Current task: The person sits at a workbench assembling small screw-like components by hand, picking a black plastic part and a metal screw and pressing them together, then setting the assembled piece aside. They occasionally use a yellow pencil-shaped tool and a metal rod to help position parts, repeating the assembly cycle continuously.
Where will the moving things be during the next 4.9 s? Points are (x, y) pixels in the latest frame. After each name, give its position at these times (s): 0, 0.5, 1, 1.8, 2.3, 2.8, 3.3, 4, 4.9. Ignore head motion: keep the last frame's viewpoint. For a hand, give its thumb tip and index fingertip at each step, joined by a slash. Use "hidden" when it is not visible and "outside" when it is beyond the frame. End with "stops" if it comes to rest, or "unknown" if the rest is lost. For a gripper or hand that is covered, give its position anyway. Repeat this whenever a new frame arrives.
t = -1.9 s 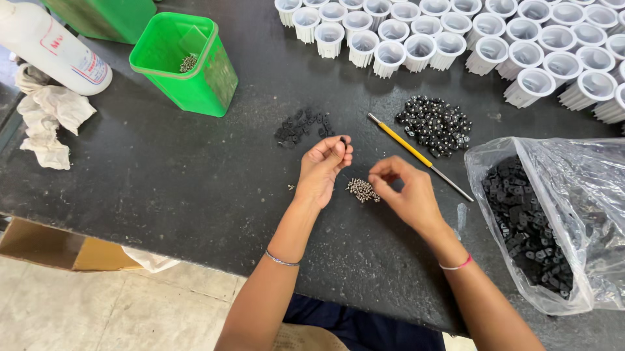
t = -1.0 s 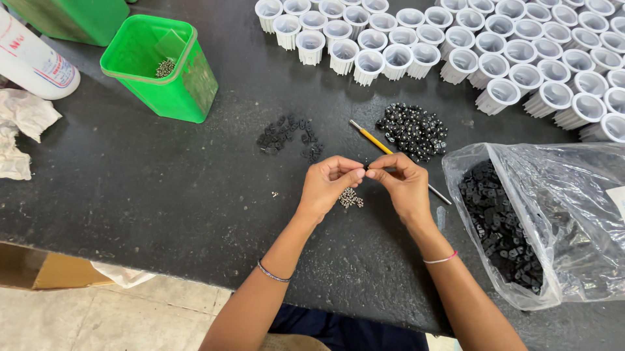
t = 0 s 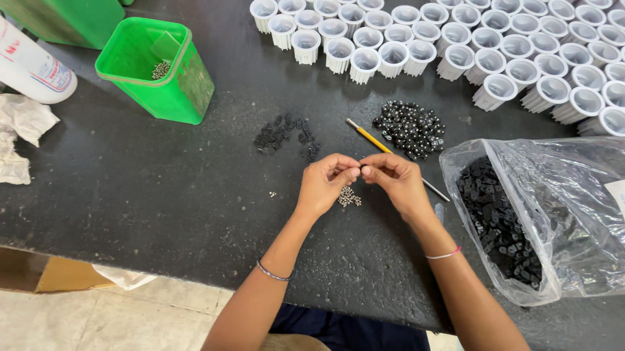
small black plastic part: hidden hidden hidden (337, 155) (350, 164) (357, 164) (360, 167) (360, 163) (364, 170)
left hand: (357, 170)/(357, 166) (295, 143)/(293, 137) (313, 153)/(310, 151) (332, 155)/(334, 155) (344, 165)/(347, 161) (347, 166)/(350, 162) (356, 172)/(358, 168) (352, 167)/(354, 164) (358, 174)/(359, 169)
right hand: (367, 171)/(364, 164) (398, 151)/(398, 140) (359, 188)/(354, 178) (353, 187)/(353, 182) (368, 168)/(370, 164) (369, 168)/(368, 161) (366, 172)/(369, 167) stops

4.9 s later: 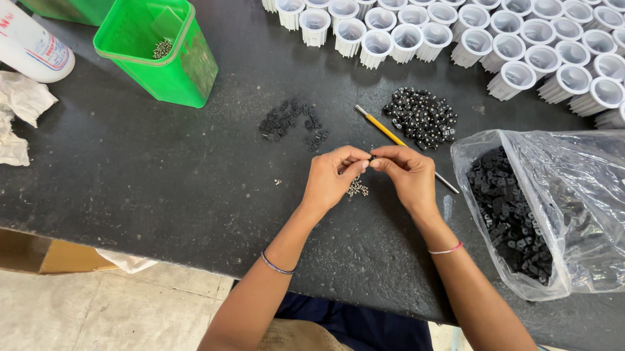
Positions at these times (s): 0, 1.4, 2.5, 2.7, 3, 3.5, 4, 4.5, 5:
small black plastic part: (371, 159) (336, 138) (367, 156) (367, 157) (367, 157) (372, 163) (371, 166) (374, 150) hidden
left hand: (365, 163)/(366, 158) (333, 137)/(340, 129) (363, 162)/(362, 157) (364, 162)/(364, 158) (363, 163)/(363, 159) (369, 168)/(369, 164) (369, 169)/(368, 167) (358, 154)/(355, 150) (304, 137)/(304, 129)
right hand: (376, 163)/(375, 153) (361, 177)/(359, 172) (374, 159)/(371, 149) (376, 160)/(373, 151) (374, 161)/(372, 152) (376, 162)/(379, 158) (374, 163)/(378, 160) (383, 154)/(382, 148) (398, 145)/(397, 137)

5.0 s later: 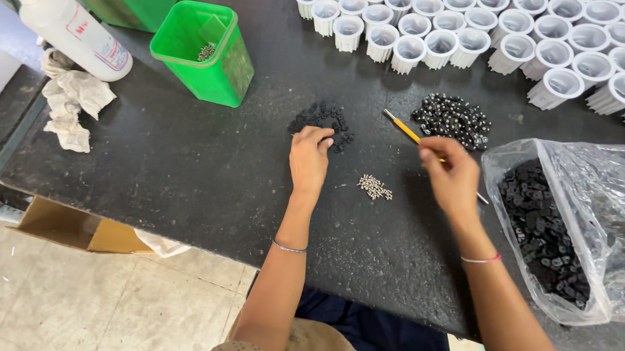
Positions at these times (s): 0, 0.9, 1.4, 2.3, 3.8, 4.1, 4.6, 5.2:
small black plastic part: hidden (367, 147) (381, 157) (392, 163) (389, 157) (391, 159) (396, 164) hidden
left hand: (330, 139)/(330, 131) (363, 150)/(362, 141) (379, 160)/(378, 154) (387, 168)/(386, 163) (385, 163)/(385, 157) (385, 166)/(386, 159) (390, 170)/(391, 164) (322, 126)/(322, 119)
right hand: (425, 151)/(424, 143) (386, 190)/(381, 180) (392, 167)/(396, 161) (397, 168)/(396, 159) (396, 160)/(400, 156) (396, 161)/(400, 155) (401, 166)/(399, 159) (455, 136)/(465, 121)

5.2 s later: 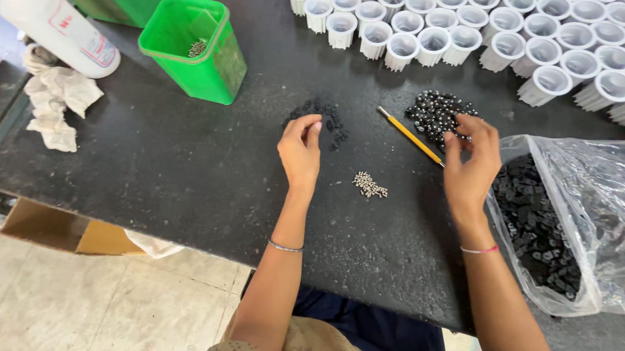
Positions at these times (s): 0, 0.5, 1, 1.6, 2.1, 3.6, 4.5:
small black plastic part: hidden hidden (340, 143) (361, 144) (382, 156) (356, 133) (389, 156)
left hand: (317, 123)/(316, 117) (347, 142)/(347, 132) (348, 147)/(344, 141) (359, 148)/(356, 137) (378, 161)/(377, 153) (355, 139)/(359, 128) (383, 162)/(383, 157)
right hand: (449, 133)/(459, 117) (396, 157)/(390, 146) (371, 179)/(364, 170) (380, 172)/(379, 165) (390, 159)/(393, 154) (373, 175)/(374, 170) (395, 156)/(401, 149)

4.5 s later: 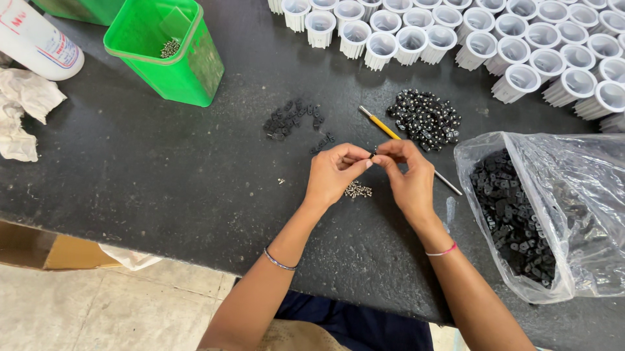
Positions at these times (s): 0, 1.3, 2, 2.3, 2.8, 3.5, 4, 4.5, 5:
small black plastic part: hidden hidden (345, 145) (357, 151) (365, 155) (367, 154) (369, 156) (372, 156) (347, 141)
left hand: (367, 162)/(366, 156) (325, 145)/(322, 140) (343, 149)/(341, 138) (354, 155)/(352, 148) (360, 161)/(358, 155) (363, 159)/(361, 154) (366, 160)/(364, 156) (366, 162)/(365, 157) (342, 146)/(338, 143)
right hand: (379, 155)/(384, 148) (365, 173)/(361, 162) (356, 180)/(354, 175) (368, 162)/(374, 156) (369, 160)/(374, 156) (373, 158)/(378, 153) (376, 159)/(374, 150) (379, 160)/(376, 151) (355, 182)/(355, 171)

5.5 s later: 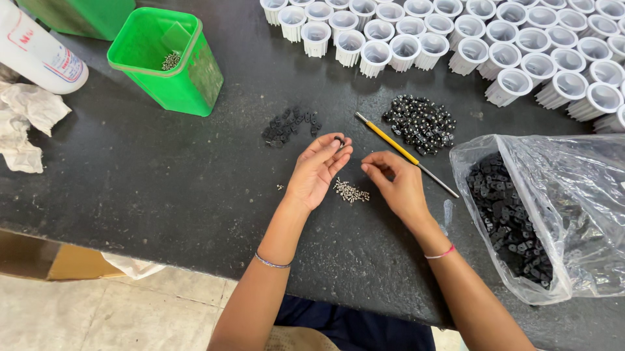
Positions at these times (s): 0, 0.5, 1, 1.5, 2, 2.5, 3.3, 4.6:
yellow-handled metal rod tool: (406, 154) (406, 154) (406, 154) (406, 154) (406, 154) (406, 154) (392, 167) (396, 174)
small black plastic part: (340, 140) (339, 143) (356, 150) (367, 156) (368, 163) (369, 162) (322, 138) (328, 142)
left hand: (334, 144)/(339, 137) (337, 147)/(342, 141) (352, 156)/(356, 150) (359, 160)/(361, 157) (363, 166)/(364, 162) (365, 167)/(366, 159) (318, 137)/(322, 129) (324, 141)/(328, 134)
right hand: (366, 168)/(368, 162) (368, 166)/(367, 161) (372, 161)/(373, 157) (373, 160)/(377, 154) (373, 165)/(372, 157) (375, 160)/(373, 156) (377, 163)/(385, 151) (368, 165)/(371, 157)

